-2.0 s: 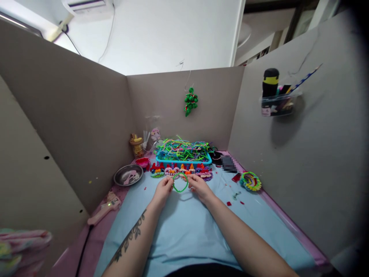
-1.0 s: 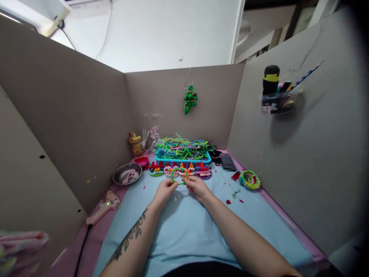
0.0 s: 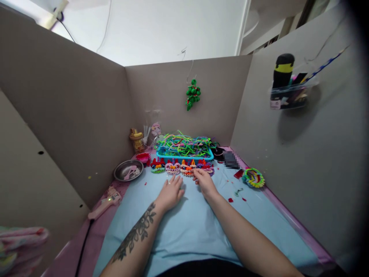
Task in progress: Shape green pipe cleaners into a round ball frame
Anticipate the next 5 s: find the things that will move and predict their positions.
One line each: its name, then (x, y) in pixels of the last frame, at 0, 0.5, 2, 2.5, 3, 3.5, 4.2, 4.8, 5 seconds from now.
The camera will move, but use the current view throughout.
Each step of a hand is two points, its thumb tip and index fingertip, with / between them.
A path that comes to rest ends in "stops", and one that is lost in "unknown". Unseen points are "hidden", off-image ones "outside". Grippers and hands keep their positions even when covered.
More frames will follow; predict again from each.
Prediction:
green pipe cleaner ring: (177, 184) (174, 192) (193, 167) (187, 170) (185, 171) (184, 172) (183, 174) stops
left hand: (182, 190)/(183, 179) (165, 170)/(161, 162) (161, 184)/(156, 175) (170, 193)/(169, 180) (171, 205)/(173, 205) (172, 204)/(173, 209) (160, 200)/(161, 198) (163, 206)/(164, 211) (163, 206)/(163, 211)
right hand: (193, 170)/(191, 172) (190, 172)/(186, 174) (195, 169)/(196, 173) (190, 173)/(190, 177) (188, 175)/(189, 178) (188, 176)/(188, 179) (186, 178)/(187, 180) stops

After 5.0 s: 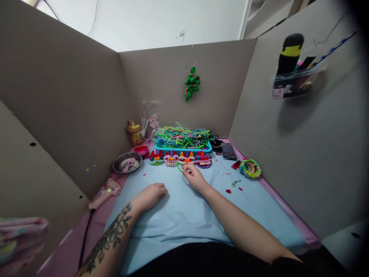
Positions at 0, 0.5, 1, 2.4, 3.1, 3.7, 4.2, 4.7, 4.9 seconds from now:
green pipe cleaner ring: (180, 168) (179, 168) (179, 169) (178, 170) (178, 160) (173, 170) (156, 168) (170, 160) (173, 164)
left hand: (162, 196)/(162, 201) (161, 193)/(161, 194) (162, 195)/(162, 200) (162, 198)/(164, 201) (174, 163)/(174, 158) (168, 165)/(169, 169) (150, 166)/(152, 169) (164, 155)/(167, 158) (167, 163)/(168, 166)
right hand: (184, 171)/(185, 173) (183, 173)/(184, 174) (183, 173)/(184, 175) (182, 174)/(183, 175) (185, 163)/(186, 167) (180, 173)/(179, 167) (168, 192)/(163, 188) (171, 190)/(168, 186) (185, 162)/(186, 167)

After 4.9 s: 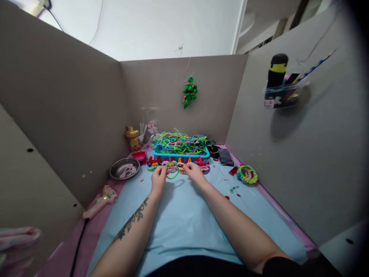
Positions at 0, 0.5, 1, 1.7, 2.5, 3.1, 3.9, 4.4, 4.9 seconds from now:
green pipe cleaner ring: (172, 171) (180, 179) (180, 183) (178, 189) (180, 190) (178, 189) (175, 188) stops
long green pipe cleaner: hidden hidden hidden hidden hidden hidden hidden (177, 148) (190, 115)
left hand: (165, 169)/(167, 173) (174, 175)/(175, 178) (174, 178)/(175, 181) (179, 198)/(179, 183) (180, 196)/(179, 184) (184, 197)/(187, 184) (183, 190)/(186, 183) (182, 188)/(185, 185) (163, 169)/(165, 170)
right hand: (184, 168)/(184, 173) (182, 172)/(181, 171) (182, 177)/(182, 180) (181, 193)/(177, 185) (180, 194)/(178, 186) (187, 174)/(183, 169) (181, 141)/(182, 138) (179, 150)/(178, 148) (189, 119)/(188, 122)

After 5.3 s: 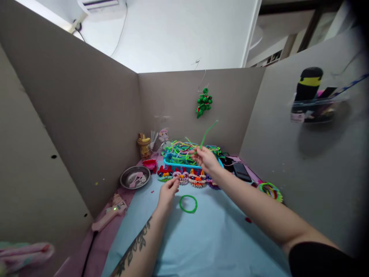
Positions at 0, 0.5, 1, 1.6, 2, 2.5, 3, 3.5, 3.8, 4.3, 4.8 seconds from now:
long green pipe cleaner: (202, 144) (191, 183) (186, 189) (192, 207) (193, 206) (196, 185) (206, 178) (199, 184) (199, 184) (194, 184) (192, 185)
left hand: (179, 181)/(179, 178) (176, 179)/(180, 180) (169, 177)/(171, 177) (192, 189)/(192, 196) (194, 190)/(193, 198) (191, 192)/(186, 183) (181, 185)/(176, 179) (186, 187)/(188, 189) (190, 192)/(188, 192) (183, 187)/(182, 184) (188, 191)/(186, 184)
right hand: (196, 148)/(197, 150) (207, 178)/(208, 178) (213, 177)/(212, 177) (197, 192)/(199, 191) (197, 193)/(197, 190) (209, 181)/(210, 182) (218, 176)/(220, 178) (212, 179)/(213, 181) (212, 179)/(213, 181) (206, 185)/(208, 185) (203, 188)/(205, 189)

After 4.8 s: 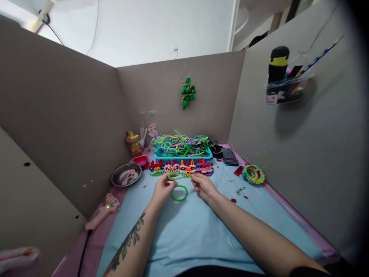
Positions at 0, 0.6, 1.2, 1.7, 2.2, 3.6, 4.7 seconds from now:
long green pipe cleaner: (180, 176) (175, 179) (169, 183) (169, 184) (168, 186) (168, 186) (169, 181)
left hand: (176, 182)/(174, 176) (163, 174)/(164, 171) (157, 171)/(157, 171) (157, 172)/(155, 172) (157, 171)/(156, 172) (158, 173)/(156, 173) (163, 173)/(162, 173)
right hand: (191, 177)/(194, 178) (185, 185)/(188, 186) (180, 196)/(183, 195) (178, 193)/(180, 195) (179, 190)/(180, 195) (178, 203)/(184, 204) (179, 198)/(184, 201)

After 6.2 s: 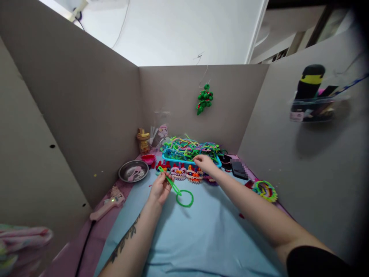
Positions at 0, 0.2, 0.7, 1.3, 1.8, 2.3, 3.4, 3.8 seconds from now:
right hand: (196, 161)/(193, 161) (184, 155)/(180, 155) (171, 155)/(170, 150) (188, 153)/(189, 145) (181, 157)/(180, 155) (179, 156)/(178, 157) (186, 138)/(185, 138) (169, 158)/(164, 158)

